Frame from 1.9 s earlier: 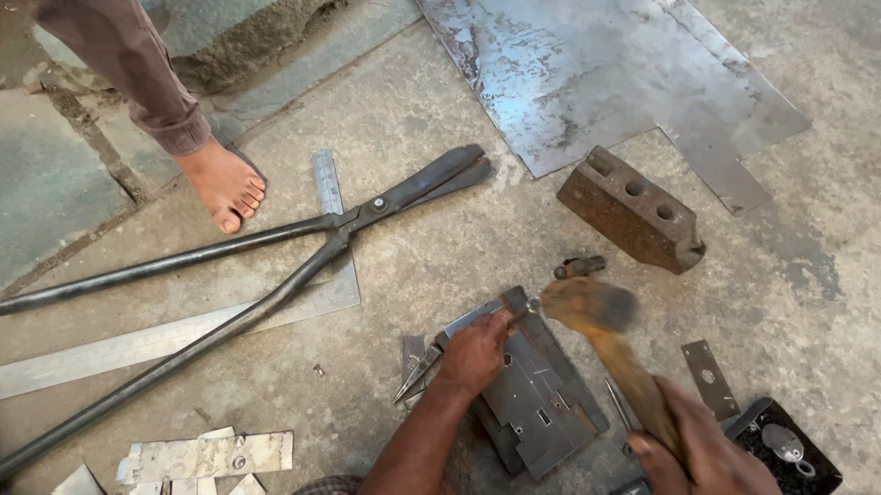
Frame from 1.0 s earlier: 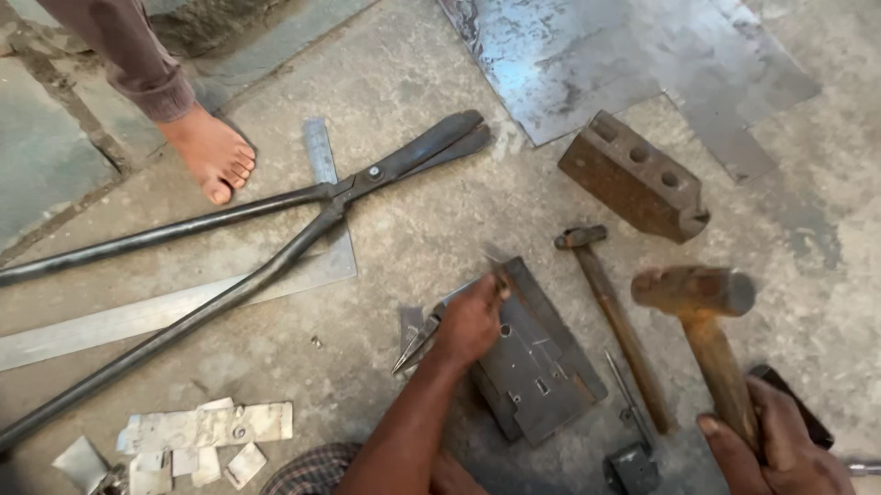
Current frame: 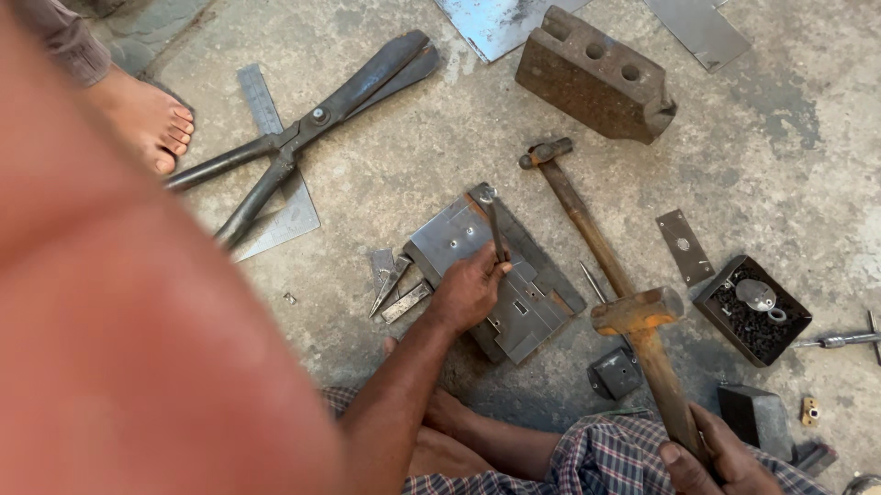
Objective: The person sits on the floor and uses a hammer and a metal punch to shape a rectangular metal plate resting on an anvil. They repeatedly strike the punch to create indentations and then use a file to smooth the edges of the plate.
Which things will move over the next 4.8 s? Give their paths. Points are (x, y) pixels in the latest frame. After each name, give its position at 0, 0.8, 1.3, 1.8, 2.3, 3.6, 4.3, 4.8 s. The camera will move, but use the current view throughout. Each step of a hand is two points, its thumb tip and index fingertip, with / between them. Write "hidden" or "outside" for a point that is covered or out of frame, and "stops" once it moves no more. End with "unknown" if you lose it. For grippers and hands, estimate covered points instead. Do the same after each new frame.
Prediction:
large rusty hammer with wooden handle: (659, 371) (678, 320) (685, 330) (691, 339) (646, 371) (608, 294) (644, 315) (637, 319)
long thin metal punch: (496, 234) (513, 262) (528, 266) (486, 232) (480, 237) (508, 267) (489, 266) (412, 190)
left hand: (510, 265)/(506, 254) (506, 276)/(509, 262) (506, 282)/(513, 271) (499, 254)/(497, 242) (495, 266)/(492, 256) (497, 283)/(502, 268) (493, 270)/(496, 265) (453, 210)/(453, 203)
right hand: (671, 434)/(690, 408) (681, 396)/(724, 324) (673, 379)/(691, 302) (687, 408)/(728, 353) (651, 431)/(676, 382) (637, 376)/(648, 298) (650, 386)/(677, 320) (645, 387)/(664, 339)

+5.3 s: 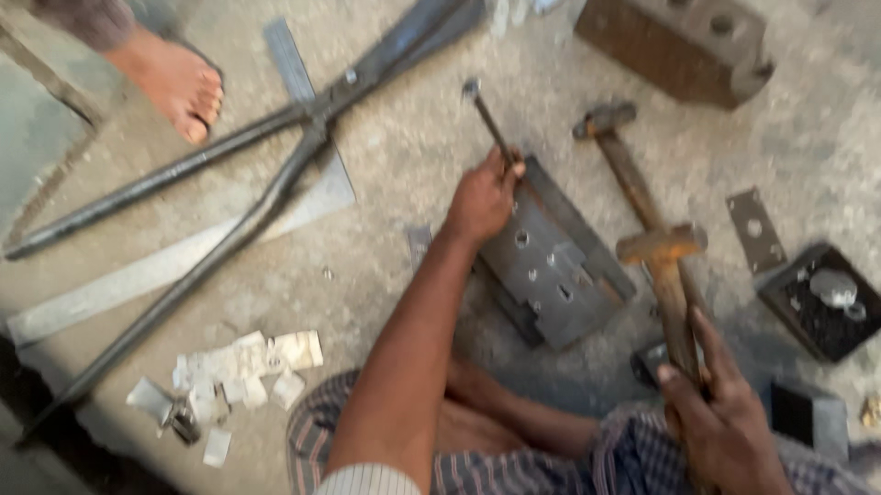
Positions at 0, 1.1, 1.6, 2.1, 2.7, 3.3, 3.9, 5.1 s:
large rusty hammer with wooden handle: (677, 316) (648, 201) (872, 361) (768, 282) (691, 306) (676, 192) (793, 247) (738, 308)
long thin metal punch: (494, 131) (543, 167) (547, 175) (472, 168) (503, 166) (547, 164) (525, 154) (552, 197)
left hand: (521, 165)/(516, 153) (527, 189)/(535, 160) (525, 198)/(532, 172) (502, 158)/(509, 159) (539, 176)/(527, 177) (545, 183)/(540, 167) (535, 175)/(530, 164) (566, 216)/(562, 212)
right hand: (667, 369)/(698, 315) (669, 300)/(679, 207) (632, 332)/(640, 260) (743, 333)/(799, 268) (678, 346)/(713, 291) (715, 282)/(748, 199) (761, 320)/(829, 232) (733, 385)/(764, 310)

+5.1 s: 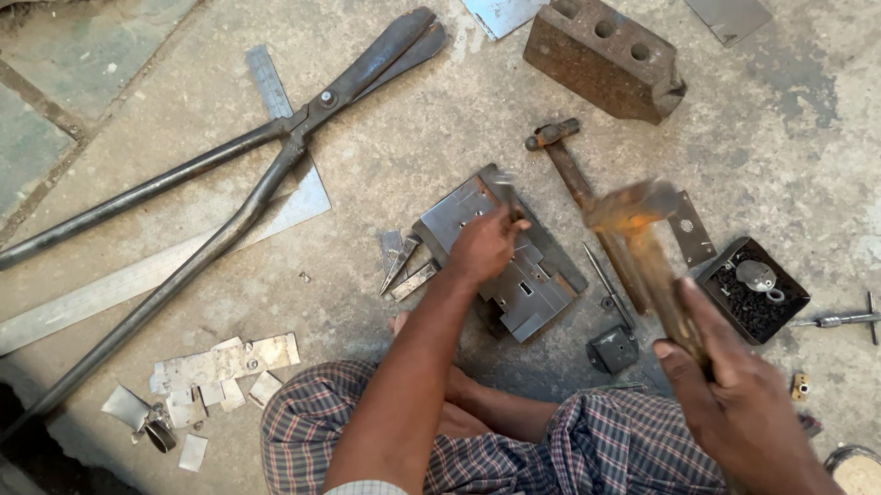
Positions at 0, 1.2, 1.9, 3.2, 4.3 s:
large rusty hammer with wooden handle: (663, 289) (702, 319) (676, 335) (660, 309) (597, 329)
long thin metal punch: (511, 206) (500, 200) (492, 189) (439, 168) (416, 186)
left hand: (524, 223)/(521, 220) (523, 215)/(516, 209) (521, 206)/(517, 206) (476, 192)/(475, 186) (449, 207)/(448, 203)
right hand: (663, 355)/(685, 289) (687, 384)/(737, 324) (666, 385)/(695, 332) (656, 371)/(685, 310) (598, 385)/(621, 328)

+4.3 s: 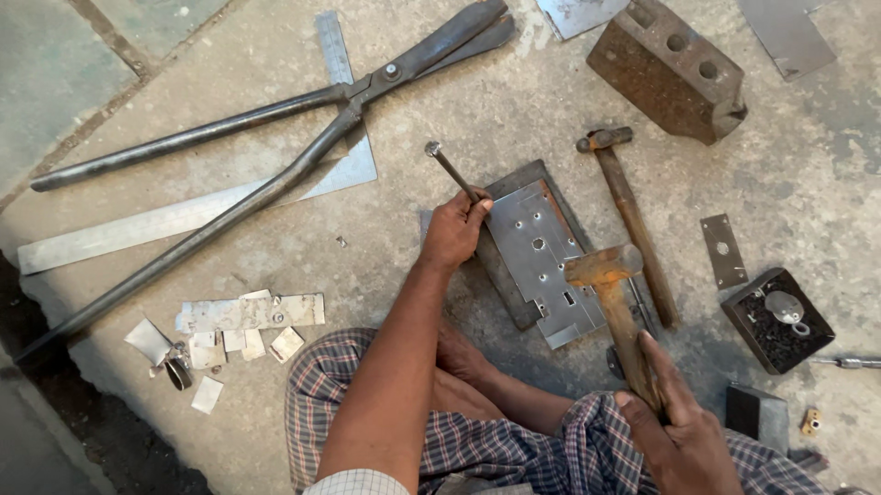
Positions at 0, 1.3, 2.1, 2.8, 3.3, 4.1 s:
large rusty hammer with wooden handle: (626, 337) (810, 355) (677, 340) (676, 382) (665, 367) outside
long thin metal punch: (460, 180) (507, 202) (450, 166) (487, 222) (509, 240) (538, 255)
left hand: (489, 204)/(488, 201) (499, 219)/(497, 208) (486, 190)/(485, 189) (518, 244)/(515, 239) (528, 254)/(523, 247) (529, 265)/(528, 257)
right hand: (623, 391)/(650, 340) (600, 301)/(621, 225) (670, 391)/(703, 342) (667, 429)/(690, 385) (669, 427)/(694, 373) (474, 347)/(462, 332)

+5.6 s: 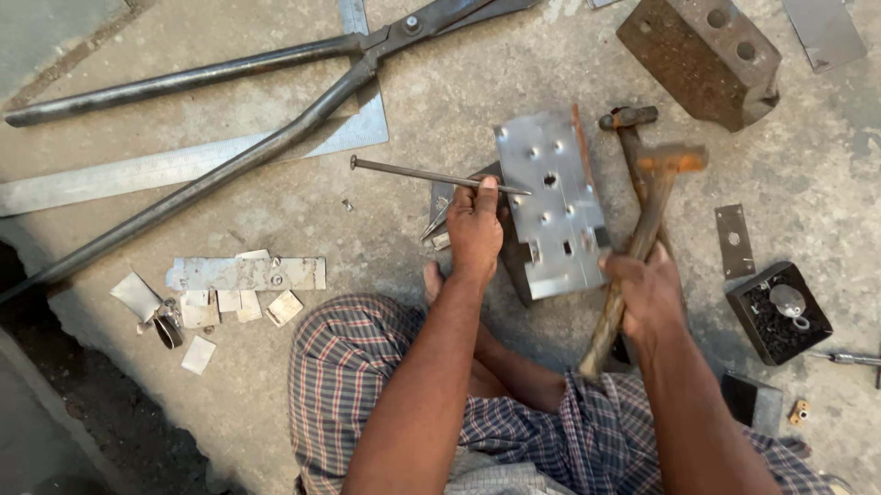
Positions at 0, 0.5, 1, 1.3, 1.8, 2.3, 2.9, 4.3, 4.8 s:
large rusty hammer with wooden handle: (639, 250) (687, 243) (637, 222) (638, 225) (730, 329) (703, 343) (695, 305) (694, 344) (712, 339)
long thin metal punch: (440, 176) (499, 180) (498, 189) (505, 189) (521, 200) (548, 225) (566, 225) (505, 167) (601, 187)
rectangular metal plate with holes: (552, 201) (548, 166) (548, 177) (546, 171) stops
left hand: (490, 182)/(496, 186) (527, 212)/(525, 205) (531, 224)/(531, 219) (533, 223)/(531, 216) (538, 228)/(534, 218) (539, 234)/(540, 230) (542, 235)/(546, 227) (533, 206)/(534, 204) (594, 218)/(585, 210)
right hand: (606, 261)/(624, 239) (644, 255)/(661, 233) (604, 236)/(616, 216) (605, 240)/(620, 227) (681, 377)/(702, 339) (678, 399)/(706, 367) (684, 363)/(714, 295) (661, 357)/(683, 326) (670, 359)/(690, 328)

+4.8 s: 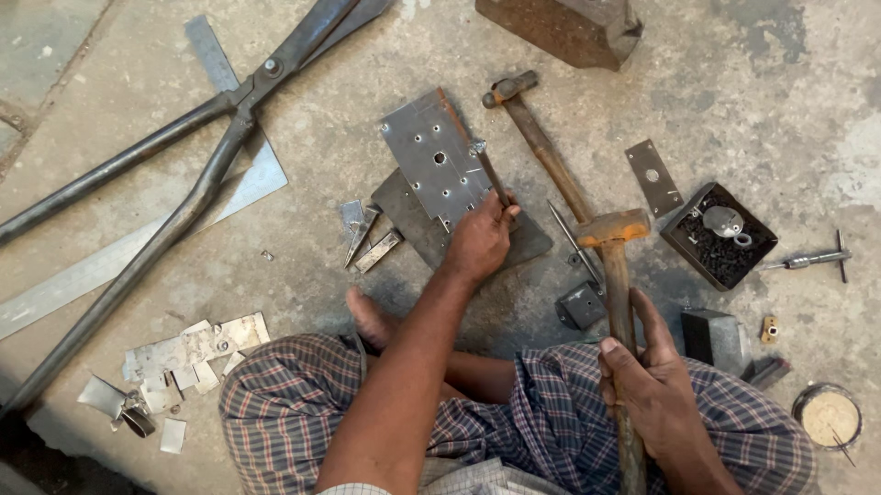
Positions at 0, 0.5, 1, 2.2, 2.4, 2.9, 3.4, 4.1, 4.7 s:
large rusty hammer with wooden handle: (621, 323) (650, 297) (712, 255) (659, 206) (673, 175) (662, 178) stops
long thin metal punch: (496, 183) (513, 196) (547, 201) (326, 149) (294, 202) (306, 210) stops
rectangular metal plate with holes: (447, 176) (447, 176) (447, 176) (447, 176) (447, 176) (447, 176) (421, 208) (335, 121) (308, 103)
small ball-peen hammer: (552, 161) (552, 161) (552, 161) (552, 161) (552, 161) (552, 161) (552, 161) (533, 163) (492, 169)
left hand: (518, 206)/(511, 199) (517, 217)/(515, 208) (526, 221)/(531, 206) (349, 203)/(338, 205) (310, 245)/(310, 252) (441, 230)/(413, 241) (450, 194)/(437, 241) (361, 142)/(373, 142) (332, 127)/(347, 133)
right hand: (608, 340)/(636, 297) (640, 363)/(670, 293) (689, 339)/(740, 272) (648, 228)/(673, 180) (664, 199)/(688, 158) (512, 252)/(529, 206) (442, 279)/(446, 241) (543, 161)/(574, 137) (600, 33)/outside

